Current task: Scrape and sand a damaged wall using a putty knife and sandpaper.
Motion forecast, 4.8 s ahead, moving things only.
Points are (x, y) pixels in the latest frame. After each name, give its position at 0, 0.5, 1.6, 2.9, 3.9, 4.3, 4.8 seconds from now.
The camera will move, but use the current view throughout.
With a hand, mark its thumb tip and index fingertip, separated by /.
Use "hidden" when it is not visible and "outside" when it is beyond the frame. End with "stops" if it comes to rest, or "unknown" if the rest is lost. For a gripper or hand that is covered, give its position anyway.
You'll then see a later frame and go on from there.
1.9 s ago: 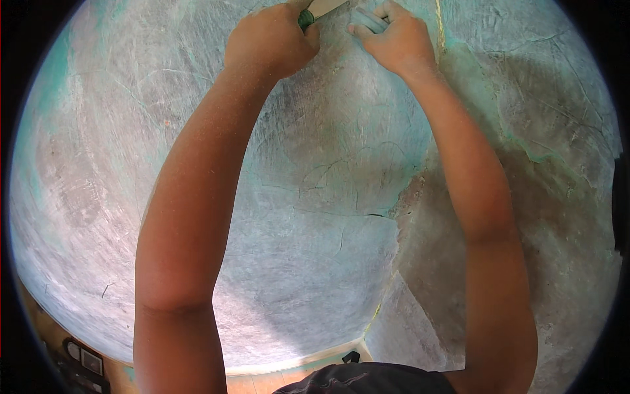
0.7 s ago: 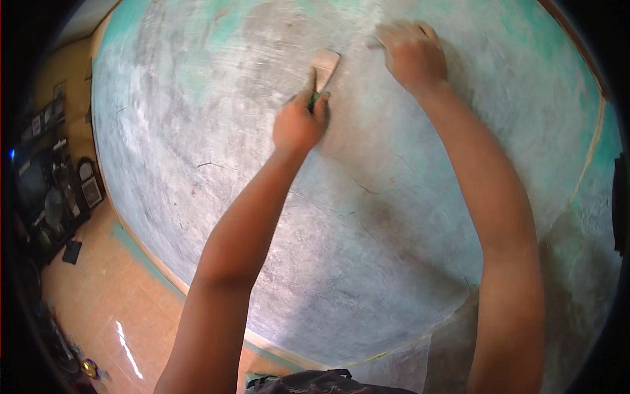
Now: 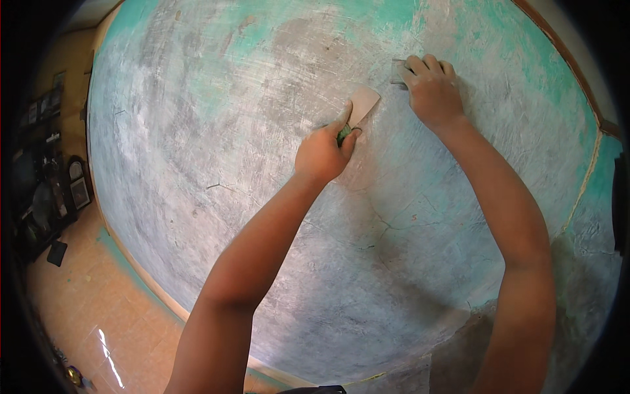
putty knife with green handle: (352, 124) (380, 108) (376, 109) stops
folded gray-green sandpaper: (407, 73) (406, 52) (419, 64) (414, 12) (416, 32) (406, 25) (399, 38)
left hand: (357, 135)/(348, 103) (384, 118)/(373, 86) (382, 119)/(370, 87) stops
right hand: (413, 79)/(403, 70) (412, 54)/(404, 49) (423, 64)/(410, 55) (423, 23)/(414, 10) (410, 34)/(416, 18) (411, 35)/(414, 23) (414, 44)/(396, 32)

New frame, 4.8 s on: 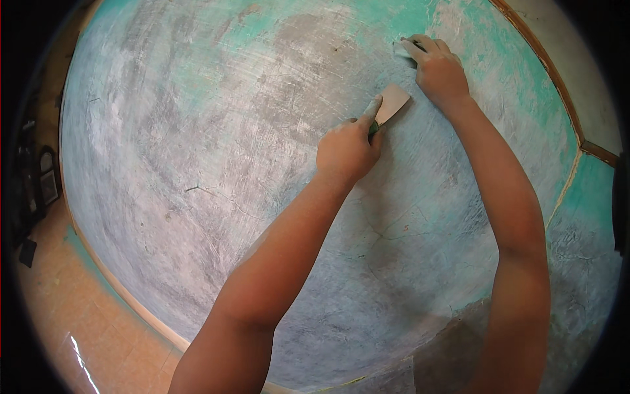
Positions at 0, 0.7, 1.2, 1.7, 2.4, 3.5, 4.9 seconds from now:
right hand: (422, 59)/(407, 44) (412, 65)/(409, 45) (421, 61)/(411, 44) (421, 69)/(408, 46) (419, 68)/(410, 50) (424, 62)/(417, 53) (426, 60)/(423, 53)

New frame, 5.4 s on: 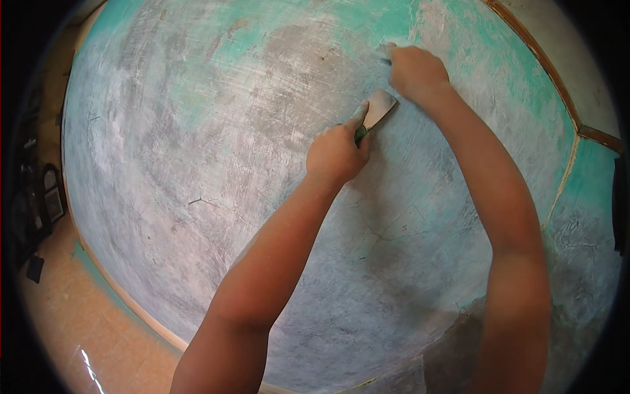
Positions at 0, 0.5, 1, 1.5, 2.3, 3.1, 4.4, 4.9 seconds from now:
folded gray-green sandpaper: (388, 54) (383, 50) (380, 59) (429, 60) (416, 70) (411, 72) (384, 59) (367, 95)
right hand: (402, 61)/(401, 57) (394, 55)/(394, 54) (394, 61)/(390, 58) (435, 72)/(434, 52) (429, 80)/(422, 64) (424, 82)/(415, 69) (395, 76)/(386, 59) (383, 104)/(380, 93)

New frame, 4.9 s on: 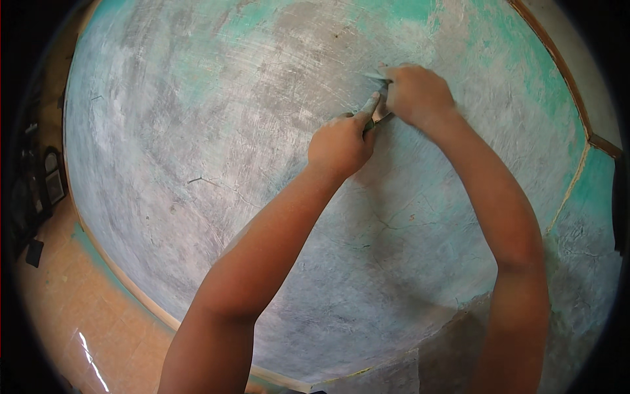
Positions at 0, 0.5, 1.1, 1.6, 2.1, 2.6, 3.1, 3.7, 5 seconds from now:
putty knife with green handle: (374, 119) (376, 119) (374, 122) (371, 120) (372, 121) (370, 121) (366, 121) (393, 132) (445, 157)
folded gray-green sandpaper: (379, 77) (387, 77) (384, 80) (383, 63) (426, 55) (431, 58) (423, 65) (455, 70) (502, 159)
left hand: (374, 132)/(377, 98) (374, 132)/(376, 98) (373, 133)/(375, 101) (372, 132)/(371, 99) (374, 130)/(372, 98) (374, 131)/(370, 99) (371, 131)/(370, 98) (394, 141)/(398, 106) (451, 174)/(444, 136)
right hand: (396, 88)/(393, 76) (397, 89)/(398, 77) (397, 93)/(399, 84) (403, 83)/(398, 74) (440, 78)/(431, 68) (440, 80)/(435, 73) (439, 81)/(430, 65) (466, 85)/(461, 74) (507, 148)/(492, 147)

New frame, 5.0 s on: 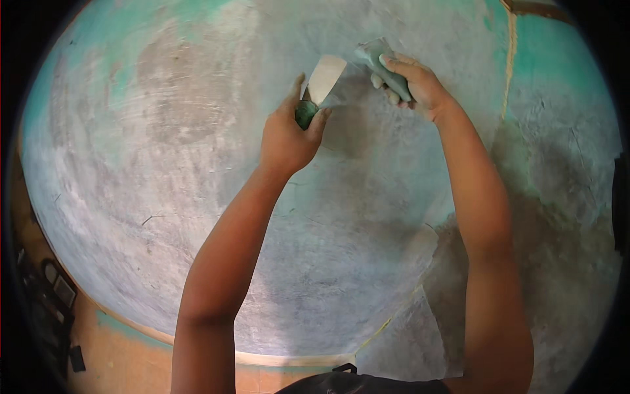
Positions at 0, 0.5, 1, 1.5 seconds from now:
putty knife with green handle: (314, 99) (412, 89) (461, 130) (452, 207)
folded gray-green sandpaper: (387, 69) (443, 132) (479, 168) (464, 233)
left hand: (328, 112)/(306, 81) (443, 118)/(420, 102) (478, 158)/(465, 141) (461, 233)/(462, 214)
right hand: (383, 55)/(372, 63) (445, 126)/(431, 127) (490, 163)/(474, 155) (471, 224)/(463, 205)

